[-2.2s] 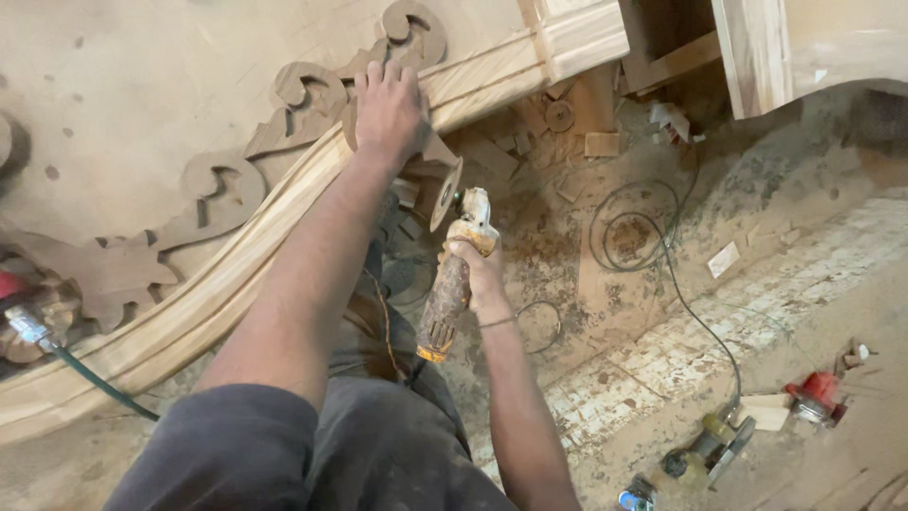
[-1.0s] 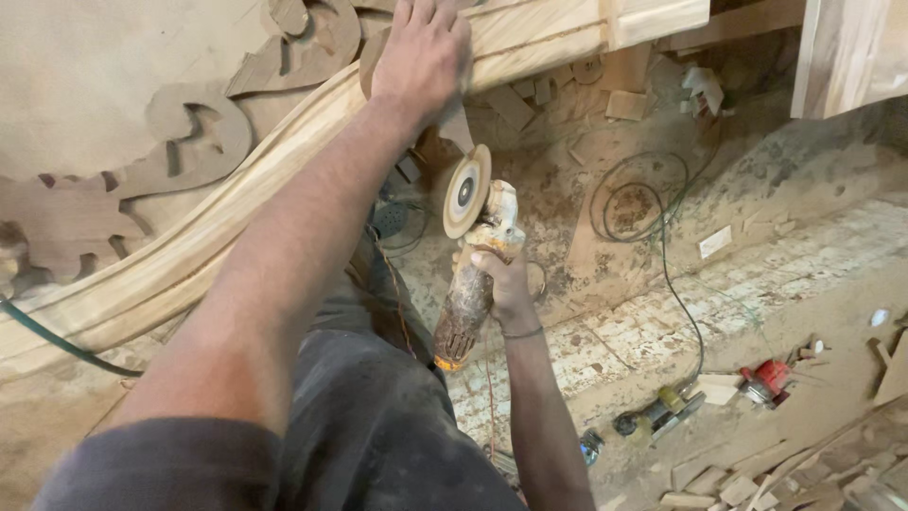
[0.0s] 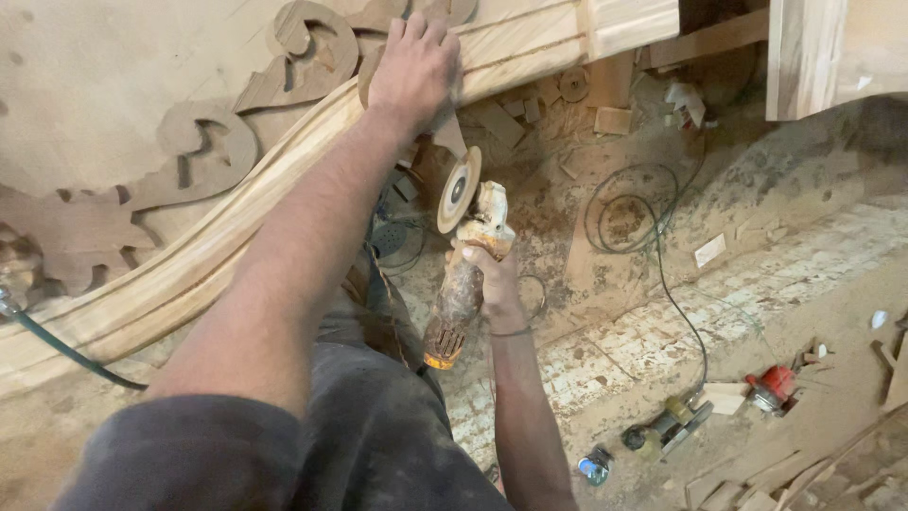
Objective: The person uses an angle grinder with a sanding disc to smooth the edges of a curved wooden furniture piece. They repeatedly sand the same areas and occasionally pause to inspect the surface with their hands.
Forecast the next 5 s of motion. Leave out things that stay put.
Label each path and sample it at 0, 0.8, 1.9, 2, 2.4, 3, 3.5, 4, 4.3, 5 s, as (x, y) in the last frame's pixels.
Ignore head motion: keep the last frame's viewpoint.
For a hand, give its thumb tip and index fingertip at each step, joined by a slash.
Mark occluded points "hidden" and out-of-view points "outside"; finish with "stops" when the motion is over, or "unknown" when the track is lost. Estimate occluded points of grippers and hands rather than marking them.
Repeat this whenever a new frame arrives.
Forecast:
angle grinder with sanding disc: (464, 277) (515, 290) (578, 333) (575, 335) (585, 320) (588, 301) (589, 302) (594, 303) (584, 308) (515, 291)
carved wooden scroll piece: (426, 108) (414, 100) outside outside outside outside outside outside outside (445, 60)
left hand: (459, 60)/(449, 47) (449, 86)/(402, 28) outside outside (520, 8)/outside (528, 6)/outside (519, 26)/outside (534, 11)/outside outside (474, 33)/outside
right hand: (467, 250)/(466, 234) (527, 266)/(528, 251) (608, 327)/(604, 313) (607, 327)/(603, 314) (620, 311)/(612, 297) (622, 292)/(628, 280) (623, 289)/(629, 276) (630, 294)/(630, 279) (623, 300)/(624, 288) (533, 275)/(527, 262)

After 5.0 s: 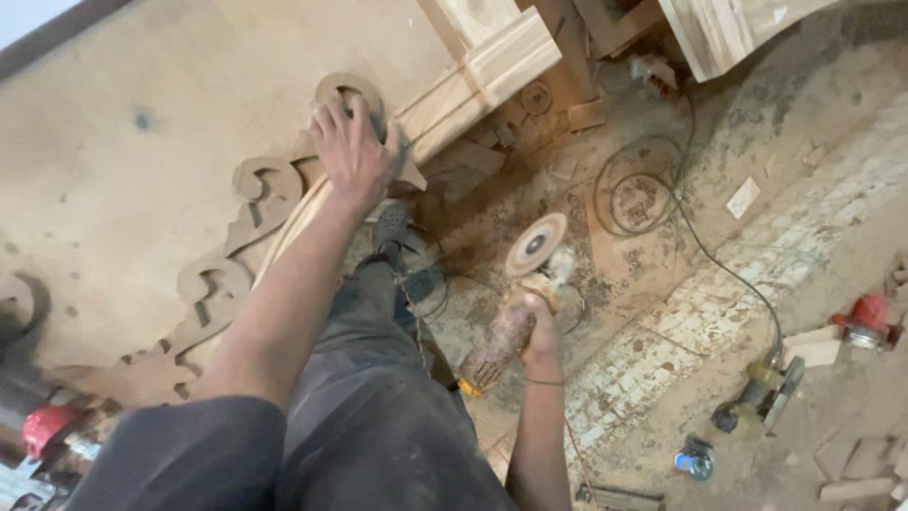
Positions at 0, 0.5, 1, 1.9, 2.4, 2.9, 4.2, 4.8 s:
angle grinder with sanding disc: (516, 315) (472, 297) (481, 286) (482, 291) (579, 289) (593, 317) (521, 307) (487, 317)
carved wooden scroll piece: (380, 149) (398, 166) (398, 166) (396, 171) (402, 161) (341, 29) (348, 33) (348, 33)
carved wooden scroll piece: (345, 102) (345, 102) (345, 102) (345, 102) (345, 102) (345, 102) (356, 130) (377, 183)
left hand: (395, 120)/(355, 98) (399, 131)/(377, 117) (401, 134)/(380, 130) (405, 143)/(368, 119) (427, 170)/(378, 110) (371, 20)/outside (353, 101)/(306, 92) (372, 143)/(345, 143)
right hand: (527, 296)/(520, 285) (467, 279)/(462, 260) (476, 271)/(467, 254) (473, 271)/(467, 257) (595, 265)/(594, 252) (617, 298)/(610, 283) (528, 286)/(527, 268) (484, 298)/(481, 278)

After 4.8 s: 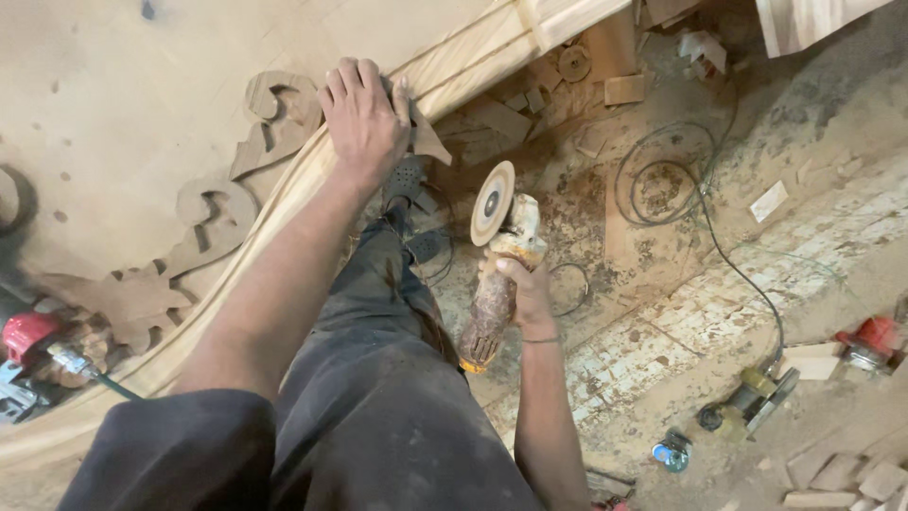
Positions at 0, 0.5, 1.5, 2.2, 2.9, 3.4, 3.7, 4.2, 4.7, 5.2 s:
angle grinder with sanding disc: (499, 284) (477, 271) (478, 271) (476, 271) (606, 265) (605, 266) (584, 276) (540, 319) (452, 324) (431, 317)
carved wooden scroll piece: (404, 121) (410, 128) (414, 130) (417, 132) (372, 60) (321, 38) stops
carved wooden scroll piece: (277, 116) (277, 116) (277, 116) (277, 116) (277, 116) (280, 113) (254, 86) (319, 147) (338, 176) (348, 176)
left hand: (402, 77)/(373, 72) (408, 77)/(376, 74) (411, 79)/(378, 77) (409, 80)/(379, 75) outside/(339, 13) (302, 162)/(286, 74) (290, 136)/(227, 49) (360, 135)/(268, 93) (362, 143)/(322, 116) (367, 147)/(330, 122)
right hand: (499, 264)/(498, 243) (474, 253)/(469, 233) (474, 253)/(471, 231) (469, 247)/(469, 228) (627, 246)/(612, 235) (624, 244)/(611, 237) (609, 255)/(597, 245) (556, 296)/(555, 276) (454, 305)/(451, 284) (430, 301)/(427, 279)

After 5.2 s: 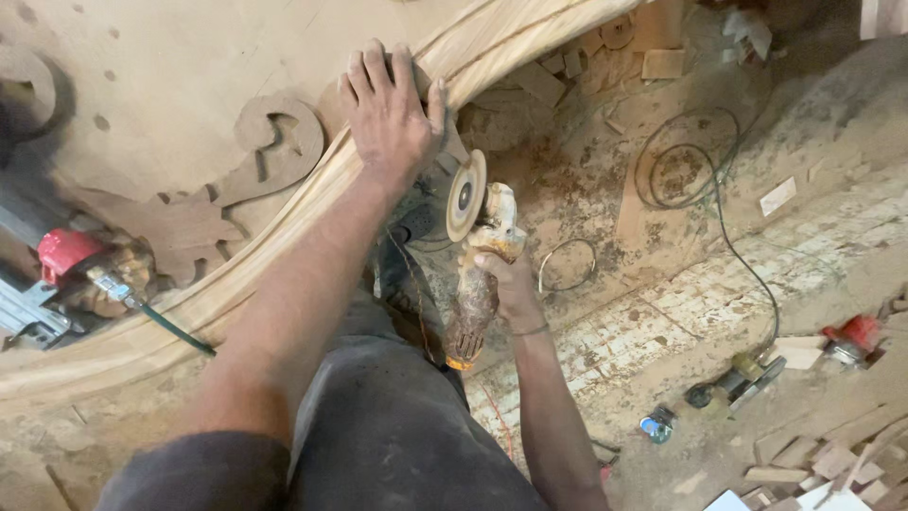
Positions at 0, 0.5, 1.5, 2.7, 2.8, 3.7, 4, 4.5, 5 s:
angle grinder with sanding disc: (480, 277) (479, 277) (537, 277) (665, 264) (671, 253) (701, 218) (702, 215) (699, 202) (696, 201)
carved wooden scroll piece: (423, 114) (422, 114) (420, 94) (387, 43) (383, 49) (372, 44) stops
left hand: (438, 85)/(401, 52) (439, 82)/(399, 46) (465, 102)/(402, 35) (385, 83)/outside (381, 90)/outside (358, 89)/(361, 12) (357, 87)/(362, 15) (345, 88)/(360, 9) (345, 87)/(355, 8)
right hand: (480, 260)/(477, 237) (479, 258)/(476, 235) (549, 252)/(541, 242) (703, 245)/(686, 235) (711, 235)/(698, 223) (740, 201)/(727, 193) (738, 202)/(726, 187) (740, 186)/(721, 173) (738, 181)/(717, 164)

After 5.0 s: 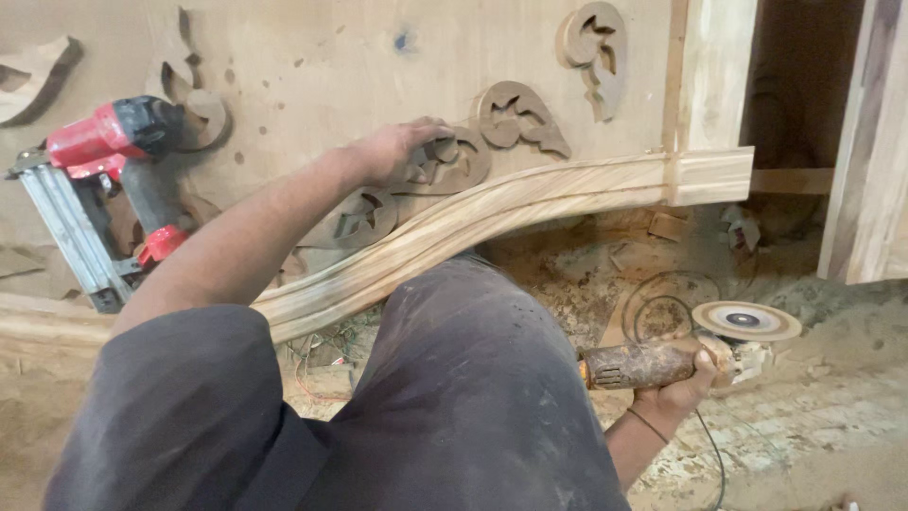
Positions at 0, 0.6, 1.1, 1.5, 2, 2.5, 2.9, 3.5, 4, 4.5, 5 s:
angle grinder with sanding disc: (670, 361) (661, 374) (591, 408) (555, 412) (510, 370) (511, 356) (510, 354) (529, 370) (614, 406) (638, 407) (684, 370)
carved wooden scroll piece: (448, 160) (453, 161) (478, 163) (494, 200) (506, 214) (506, 213) (508, 211) (505, 212) (445, 136) (464, 141) (464, 154)
left hand: (422, 183)/(451, 134) (426, 194)/(463, 132) (490, 201)/(467, 118) (508, 202)/(474, 135) (512, 217)/(503, 165) (511, 216)/(507, 170) (511, 217)/(507, 169) (512, 215)/(510, 164) (444, 129)/(467, 91) (479, 172)/(463, 106) (468, 189)/(484, 115)
right hand: (706, 357)/(692, 336) (696, 374)/(689, 357) (628, 402)/(621, 385) (583, 399)/(581, 383) (521, 355)/(522, 333) (513, 338)/(515, 323) (513, 338)/(515, 320) (540, 350)/(542, 333) (640, 398)/(633, 378) (673, 403)/(652, 391) (718, 366)/(699, 353)

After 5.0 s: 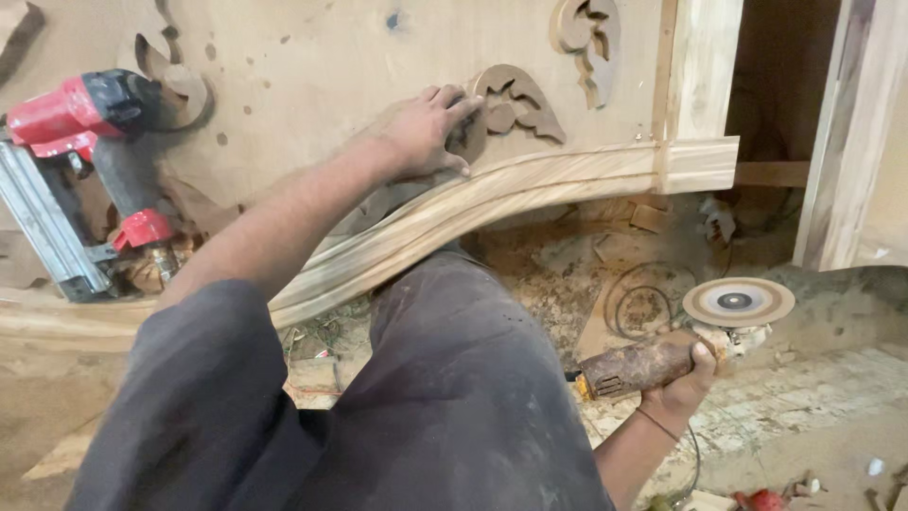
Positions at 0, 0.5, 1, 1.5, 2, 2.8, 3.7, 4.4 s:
angle grinder with sanding disc: (670, 355) (680, 353) (674, 347) (666, 329) (670, 328) (553, 246) (297, 124) (267, 78)
left hand: (460, 175)/(476, 100) (436, 130)/(477, 109) (440, 153)/(469, 111) (426, 148)/(470, 116) (440, 146)/(476, 101) (519, 340)/(534, 281) (350, 188)/(300, 161) (304, 153)/(228, 117)
right hand: (702, 350)/(684, 339) (715, 347)/(702, 322) (703, 343)/(696, 323) (701, 321)/(677, 315) (698, 317)/(684, 295) (581, 203)/(551, 180) (258, 109)/(253, 90) (487, 163)/(501, 113)

